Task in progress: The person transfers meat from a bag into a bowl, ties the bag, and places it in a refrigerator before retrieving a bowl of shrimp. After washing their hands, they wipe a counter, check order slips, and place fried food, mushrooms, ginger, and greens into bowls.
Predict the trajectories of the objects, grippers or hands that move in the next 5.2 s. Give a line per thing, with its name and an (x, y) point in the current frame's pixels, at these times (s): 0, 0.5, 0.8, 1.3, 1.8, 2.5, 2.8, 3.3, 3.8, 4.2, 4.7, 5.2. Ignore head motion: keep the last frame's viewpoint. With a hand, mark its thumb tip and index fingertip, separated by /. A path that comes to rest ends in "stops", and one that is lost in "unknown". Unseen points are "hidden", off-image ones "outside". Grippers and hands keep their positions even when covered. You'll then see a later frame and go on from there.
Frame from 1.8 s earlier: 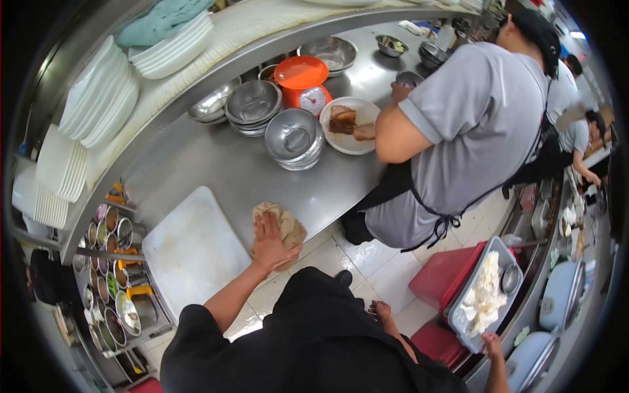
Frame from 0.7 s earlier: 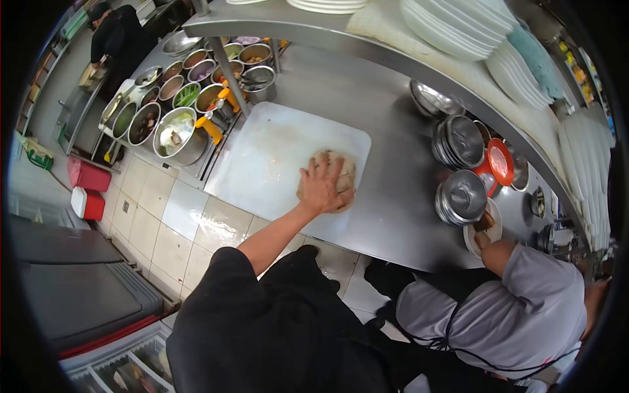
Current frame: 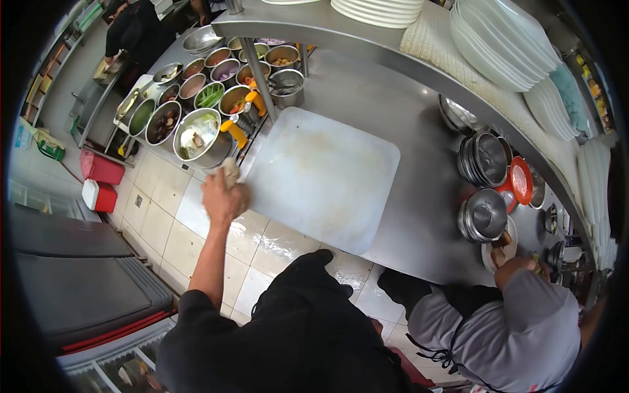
brown wiping cloth: (231, 180) (322, 131) (243, 178) (266, 160) (308, 167) (407, 225) (413, 263) (446, 270) stops
left hand: (236, 184)/(225, 166) (321, 127)/(317, 109) (241, 170)/(230, 158) (263, 151)/(253, 137) (312, 153)/(305, 139) (404, 233)/(414, 217) (410, 270)/(424, 255) (444, 274)/(455, 259) stops
right hand: (368, 313)/(367, 312) (366, 308)/(365, 307) (367, 318)/(365, 318) (372, 310)/(370, 308) (360, 323)/(358, 324) (317, 340)/(315, 343) (349, 340)/(345, 340) (374, 346)/(368, 348) unknown

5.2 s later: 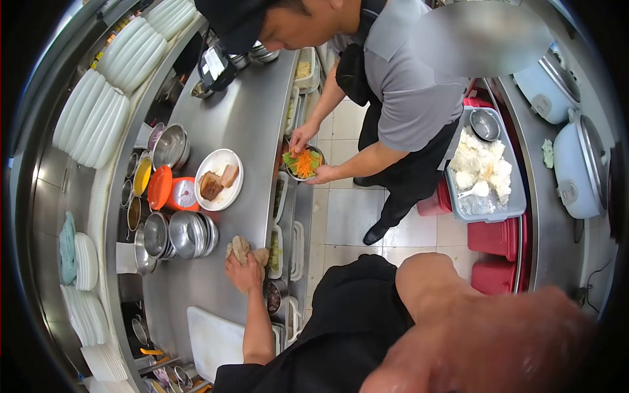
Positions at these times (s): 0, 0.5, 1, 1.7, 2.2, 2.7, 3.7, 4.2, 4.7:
brown wiping cloth: (245, 254) (245, 252) (246, 254) (253, 137) (238, 114) (220, 117) (281, 40) stops
left hand: (249, 253)/(233, 248) (249, 254)/(233, 249) (249, 252)/(232, 248) (255, 132)/(242, 129) (238, 106)/(228, 102) (220, 107)/(210, 107) (285, 32)/(276, 32) outside outside

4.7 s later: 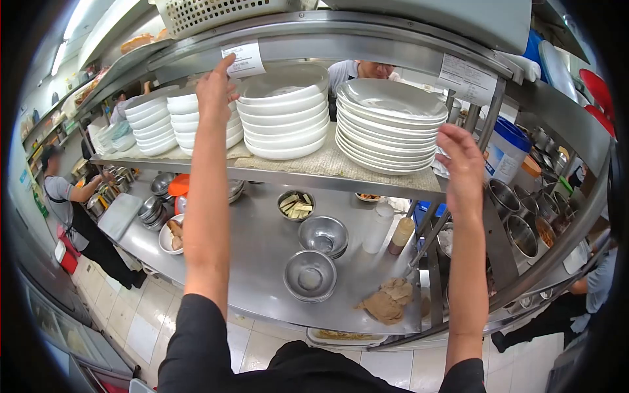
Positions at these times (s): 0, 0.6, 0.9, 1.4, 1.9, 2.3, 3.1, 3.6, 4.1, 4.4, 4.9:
white order slip: (244, 60) (394, 164) (463, 132) (462, 112) (458, 112) (461, 115) (462, 140) hidden hidden hidden hidden
short white order slip: (453, 75) (453, 75) (453, 75) (453, 75) (453, 75) (453, 75) (451, 84) (414, 89) (227, 99) (156, 118) (148, 109)
long white order slip: (480, 84) (480, 84) (480, 84) (480, 84) (480, 84) (480, 84) (473, 99) (454, 107) (283, 89) (196, 102) (179, 100)
left hand: (233, 58)/(216, 67) (332, 174)/(333, 170) (348, 190)/(346, 192) (369, 148)/(366, 154) (394, 131)/(389, 140) (433, 87)/(428, 87) (448, 70)/(443, 77) (404, 97)/(400, 95) (222, 111)/(227, 105) (155, 126)/(162, 121) (147, 117)/(152, 114)
right hand: (443, 133)/(444, 125) (402, 157)/(396, 155) (471, 136)/(473, 134) (462, 120)/(466, 120) (463, 114)/(463, 114) (460, 110)/(461, 123) (492, 101)/(492, 100) (463, 110)/(458, 106) (294, 98)/(306, 88) (202, 106)/(215, 96) (182, 99)/(193, 92)

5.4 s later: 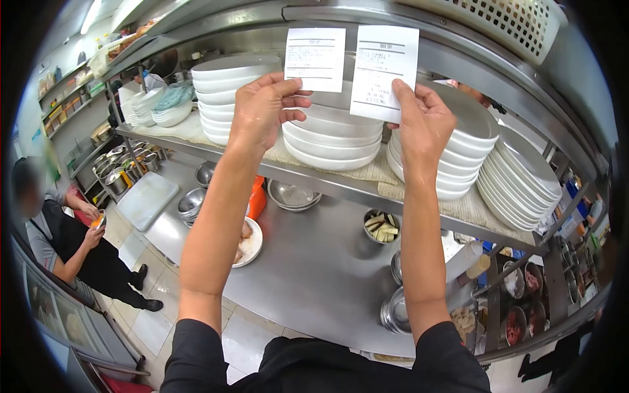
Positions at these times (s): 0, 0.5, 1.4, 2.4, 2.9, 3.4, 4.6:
short white order slip: (314, 59) (325, 44) (285, 43) hidden hidden hidden hidden
long white order slip: (384, 73) (380, 64) (313, 55) hidden hidden hidden hidden
small steel bowl: (207, 173) (207, 173) (207, 173) (216, 176) (192, 168) (165, 196) (163, 204)
white plastic basket: (501, 24) (501, 24) (501, 24) (501, 24) (501, 24) (75, 92) (127, 190)
left hand: (298, 77)/(298, 76) (311, 53)/(311, 54) (129, 224)/(136, 223) (123, 166)/(127, 171) (90, 63)/(87, 60) (62, 74)/(64, 72) (114, 213)/(114, 215)
right hand: (401, 81)/(401, 85) (398, 66)/(395, 70) (211, 192)/(219, 178) (210, 187)/(213, 185) (188, 163)/(193, 162) (154, 206)/(157, 207) (135, 186)/(140, 177)

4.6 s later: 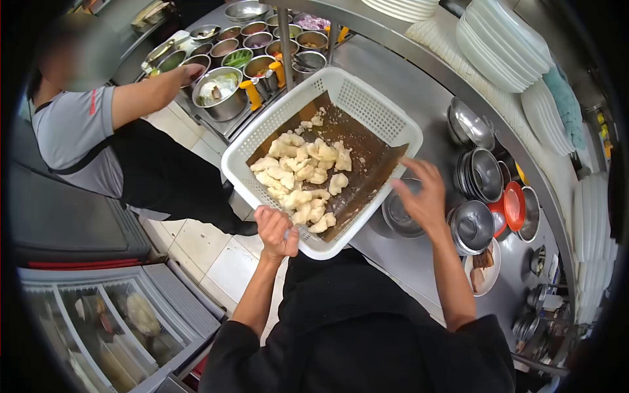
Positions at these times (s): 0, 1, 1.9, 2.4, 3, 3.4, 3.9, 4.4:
handful of battered fried pieces: (278, 172) (268, 175) (269, 177) (286, 135) (418, 200) (403, 198) stops
handful of battered fried pieces: hidden hidden hidden hidden hidden (319, 178) (293, 175) (295, 173)
left hand: (294, 223)/(286, 223) (254, 185)/(238, 177) (254, 185)/(238, 177) (251, 180)/(238, 175) (248, 163)/(234, 158) (245, 163)/(231, 160) (247, 164)/(236, 159) (248, 164)/(236, 158)
right hand: (391, 184)/(401, 162) (291, 194)/(270, 160) (285, 190)/(264, 168) (287, 155)/(290, 126) (414, 215)/(429, 187) (384, 175)/(397, 140) (306, 206)/(283, 163) (301, 183)/(293, 167)

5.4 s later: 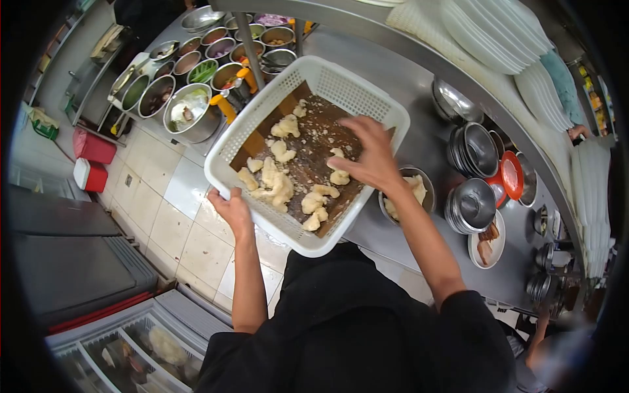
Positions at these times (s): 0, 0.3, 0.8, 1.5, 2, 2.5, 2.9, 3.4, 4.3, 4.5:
small steel bowl: (407, 196) (407, 196) (407, 196) (407, 196) (407, 196) (409, 201) (412, 198) (462, 185) (512, 182) (510, 182)
handful of battered fried pieces: (279, 172) (272, 159) (259, 185) (300, 145) (407, 192) (410, 194) (413, 193) (475, 183) (512, 182) (510, 181)
left hand: (234, 186)/(221, 182) (234, 186)/(222, 183) (234, 189)/(221, 185) (232, 184)/(215, 184) (271, 198)/(256, 187) (395, 210)/(381, 193) (395, 208)/(393, 199) (431, 193)/(431, 192) (510, 174)/(508, 175) (511, 173)/(507, 175)
right hand: (337, 160)/(345, 122) (271, 170)/(264, 131) (279, 204)/(259, 185) (291, 157)/(298, 135) (405, 200)/(411, 182) (402, 194)/(416, 184) (407, 190)/(421, 189) (466, 182)/(476, 181) (540, 178)/(538, 170) (539, 175)/(538, 165)

